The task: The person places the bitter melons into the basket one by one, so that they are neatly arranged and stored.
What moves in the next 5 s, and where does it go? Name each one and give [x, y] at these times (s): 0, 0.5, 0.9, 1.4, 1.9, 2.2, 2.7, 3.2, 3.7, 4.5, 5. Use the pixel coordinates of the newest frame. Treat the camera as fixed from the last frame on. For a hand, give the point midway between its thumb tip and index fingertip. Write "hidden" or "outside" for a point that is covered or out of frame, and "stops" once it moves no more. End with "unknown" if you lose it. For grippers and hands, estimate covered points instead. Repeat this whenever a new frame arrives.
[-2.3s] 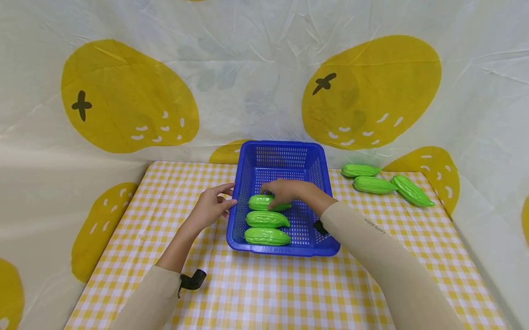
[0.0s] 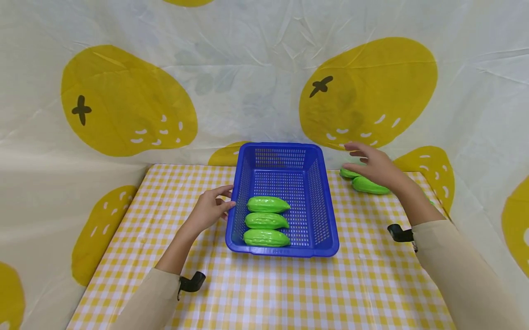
green bitter melon: [371, 186] [371, 186] [369, 185] [369, 186] [368, 189] [368, 189] [366, 189] [365, 186] [356, 172] [323, 151] [302, 150]
right hand: [350, 157] [371, 169] [374, 178] [375, 184] [375, 189] [374, 189] [370, 190] [369, 181] [359, 168] [330, 149] [306, 150]

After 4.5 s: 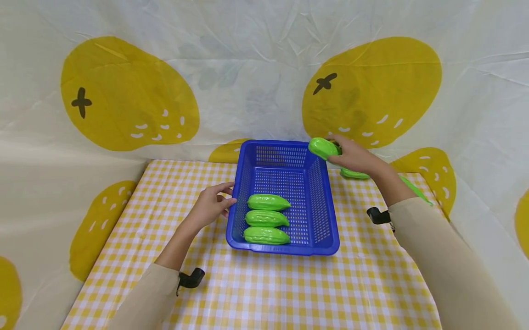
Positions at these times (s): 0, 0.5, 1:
green bitter melon: [326, 149] [304, 149] [285, 160]
right hand: [331, 148] [308, 148] [288, 160]

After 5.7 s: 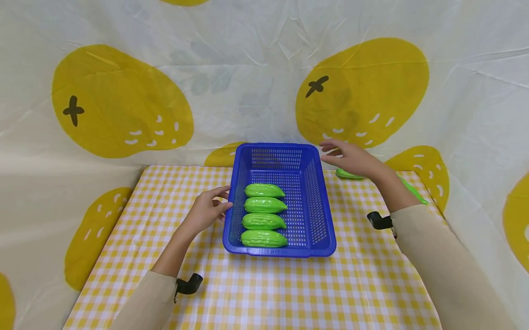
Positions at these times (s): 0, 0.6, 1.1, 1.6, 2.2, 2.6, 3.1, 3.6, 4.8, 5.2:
green bitter melon: [411, 189] [411, 189] [411, 189] [402, 190] [399, 190] [397, 190] [395, 186] [386, 181] [329, 153] [307, 149]
right hand: [326, 151] [385, 154] [407, 166] [410, 178] [407, 183] [406, 185] [401, 183] [390, 177] [333, 147] [312, 144]

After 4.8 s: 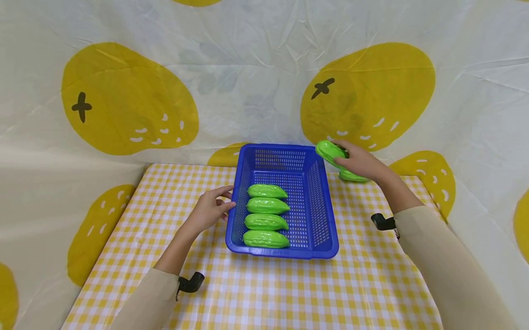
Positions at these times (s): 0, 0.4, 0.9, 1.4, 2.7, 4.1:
green bitter melon: [333, 154] [311, 150] [291, 148] [279, 161] [267, 177] [266, 178]
right hand: [337, 149] [315, 145] [295, 148] [284, 160] [273, 176] [270, 175]

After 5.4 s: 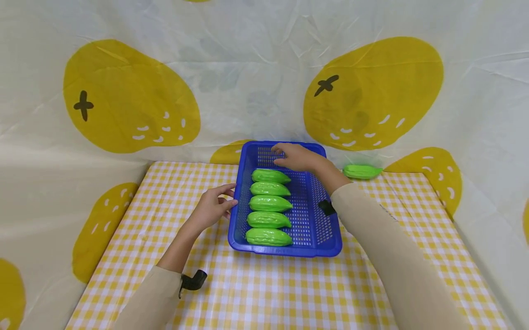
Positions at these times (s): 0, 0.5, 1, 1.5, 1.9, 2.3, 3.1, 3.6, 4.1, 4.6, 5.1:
green bitter melon: [362, 171] [362, 171] [362, 171] [358, 174] [356, 173] [355, 179] [356, 181] [358, 179] [357, 169] [344, 157] [324, 143]
right hand: [278, 156] [308, 144] [345, 153] [362, 169] [365, 171] [367, 176] [365, 179] [364, 175] [363, 164] [351, 152] [329, 141]

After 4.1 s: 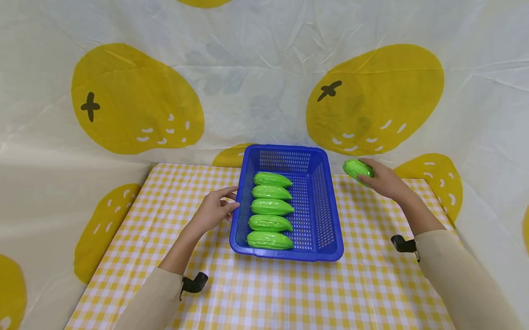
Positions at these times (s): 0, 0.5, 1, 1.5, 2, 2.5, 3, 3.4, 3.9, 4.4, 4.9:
green bitter melon: [360, 171] [347, 157] [327, 144] [299, 149] [282, 157] [278, 162] [274, 165] [273, 166] [273, 166] [272, 166] hidden
right hand: [364, 166] [353, 155] [331, 143] [306, 148] [288, 156] [285, 162] [283, 164] stops

